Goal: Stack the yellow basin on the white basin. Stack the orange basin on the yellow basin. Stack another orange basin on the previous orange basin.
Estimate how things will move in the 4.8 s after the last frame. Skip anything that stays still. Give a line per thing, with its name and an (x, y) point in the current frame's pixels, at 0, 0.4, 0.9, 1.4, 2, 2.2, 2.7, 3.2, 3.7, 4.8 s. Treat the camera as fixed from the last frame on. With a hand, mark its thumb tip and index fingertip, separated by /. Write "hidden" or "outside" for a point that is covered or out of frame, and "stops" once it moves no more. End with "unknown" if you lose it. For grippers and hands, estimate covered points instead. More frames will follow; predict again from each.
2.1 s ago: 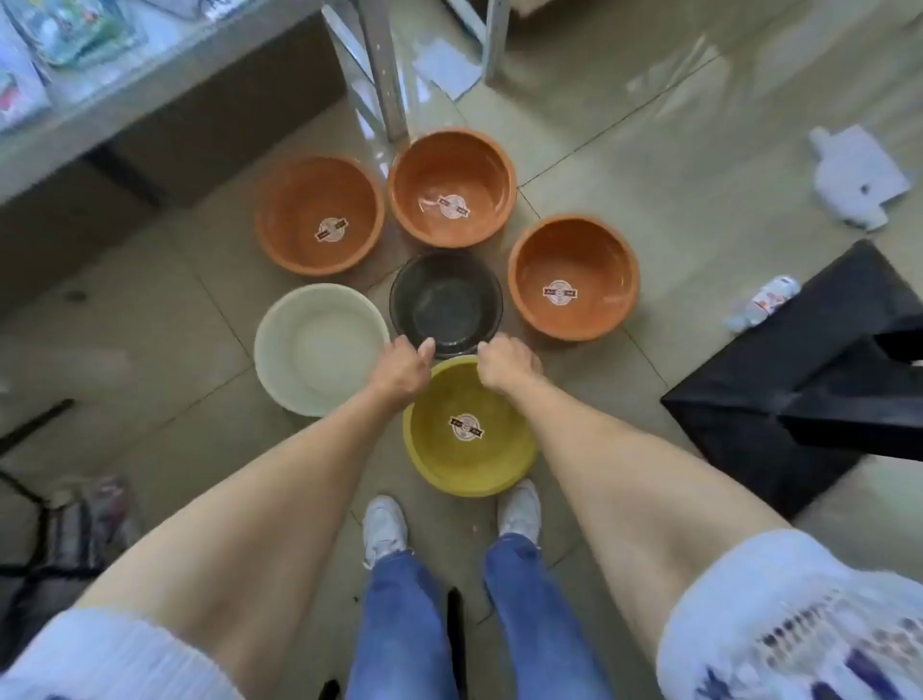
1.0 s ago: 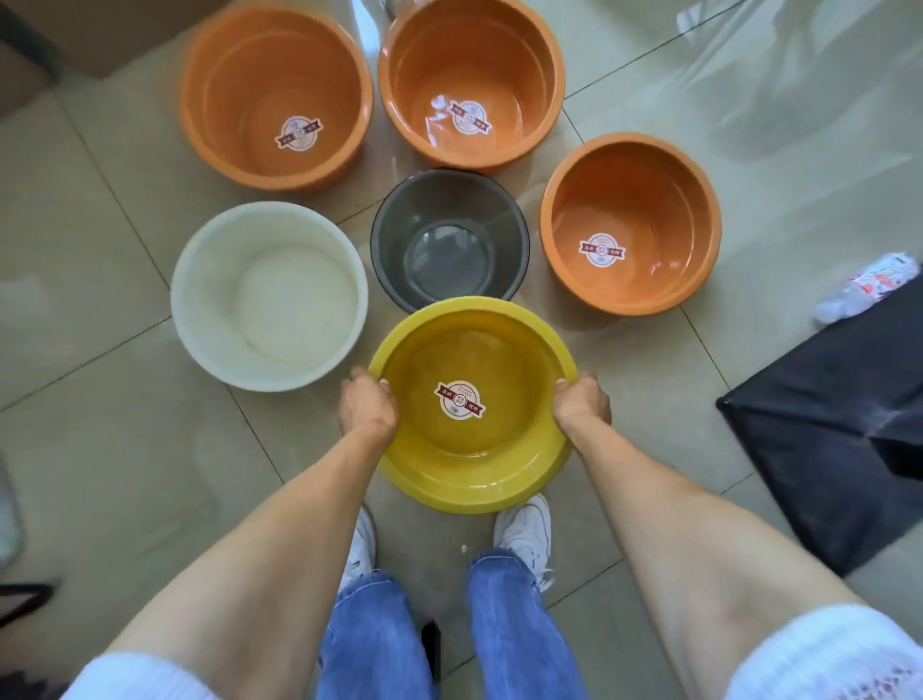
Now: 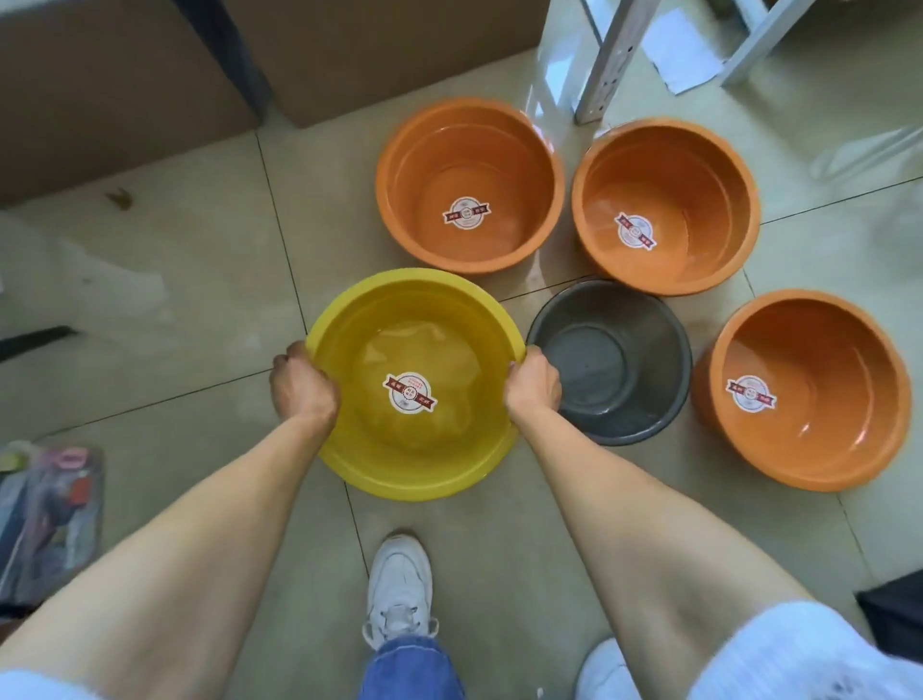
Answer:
orange plastic basin: (470, 186) (470, 186) (470, 186) (469, 182) (416, 156) (393, 228) (401, 385) (411, 380) (416, 369) (416, 369)
orange plastic basin: (666, 206) (666, 206) (666, 206) (666, 206) (666, 206) (666, 206) (666, 206) (666, 206) (666, 206) (568, 174)
left hand: (307, 371)/(302, 356) (325, 355)/(310, 350) (432, 214)/(423, 231) (389, 203)/(402, 208) (299, 210)/(327, 221) (266, 284)/(295, 310) (303, 434)/(324, 437) (328, 414)/(304, 399) (590, 237)/(570, 247) (484, 252)/(483, 251)
right hand: (521, 360)/(525, 358) (517, 360)/(523, 359) (542, 238)/(524, 268) (541, 202)/(533, 223) (544, 185)/(526, 207) (529, 262)/(520, 281) (502, 388)/(509, 386) (508, 381)/(532, 375) (712, 242)/(711, 258) (654, 237)/(641, 244)

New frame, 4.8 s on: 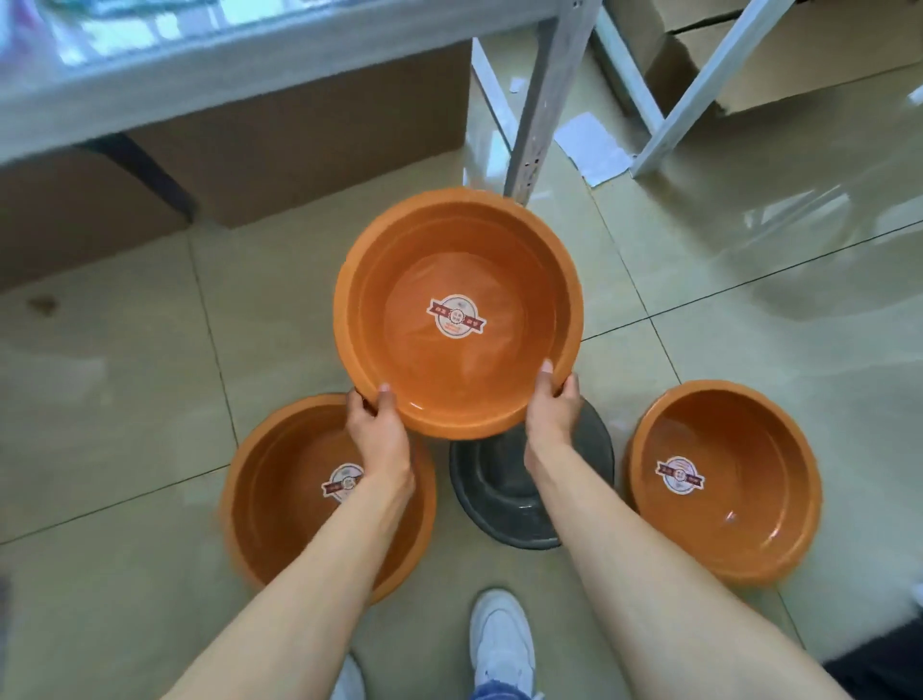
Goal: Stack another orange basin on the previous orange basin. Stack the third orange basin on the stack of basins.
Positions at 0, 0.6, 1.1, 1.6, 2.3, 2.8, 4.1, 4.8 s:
orange plastic basin: (459, 312) (279, 526) (305, 523) (474, 444) (474, 444) (474, 444) hidden hidden
orange plastic basin: (725, 482) (725, 482) (725, 482) (725, 482) (708, 476) (729, 469) (292, 518) (291, 520)
left hand: (386, 383)/(388, 377) (225, 610)/(228, 601) (248, 582)/(221, 586) (515, 491)/(509, 485) (668, 417)/(645, 407) (670, 406)/(660, 416) (173, 540)/(203, 546) (307, 490)/(302, 475)
right hand: (549, 362)/(543, 362) (403, 530)/(397, 542) (414, 527)/(446, 521) (567, 487)/(556, 493) (787, 536)/(792, 566) (803, 538)/(775, 546) (431, 471)/(434, 469) (465, 469)/(473, 476)

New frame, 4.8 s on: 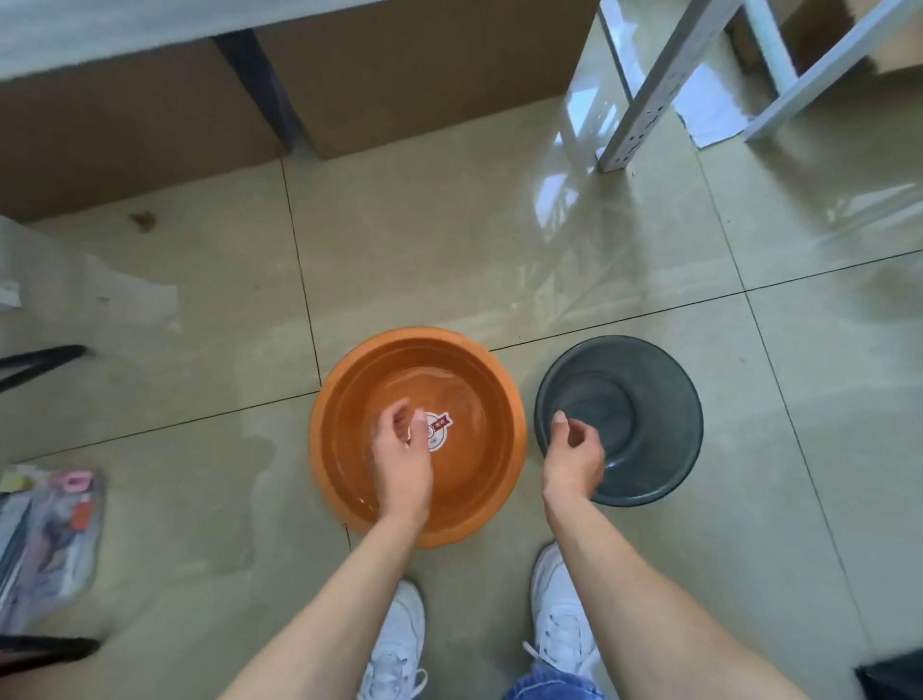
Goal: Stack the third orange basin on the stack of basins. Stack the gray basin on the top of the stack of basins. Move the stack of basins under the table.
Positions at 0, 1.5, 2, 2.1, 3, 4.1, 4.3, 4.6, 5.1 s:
orange plastic basin: (418, 436) (418, 436) (418, 436) (418, 436) (403, 441) (123, 346) (119, 341) (116, 328) (100, 329)
translucent gray basin: (619, 420) (580, 374) (407, 435) (404, 439) (417, 435) (172, 343) (166, 339) (163, 326) (157, 326)
left hand: (417, 413)/(407, 400) (473, 345)/(485, 358) (307, 438)/(314, 440) (307, 448)/(314, 449) (345, 458)/(340, 461) (97, 372)/(100, 387) (90, 363)/(92, 376) (84, 349)/(84, 358) (113, 338)/(62, 320)
right hand: (564, 414)/(565, 424) (697, 354)/(652, 387) (522, 397)/(508, 408) (513, 399)/(503, 408) (489, 407)/(499, 421) (247, 306)/(267, 327) (237, 303)/(260, 323) (233, 294)/(259, 315) (222, 298)/(275, 297)

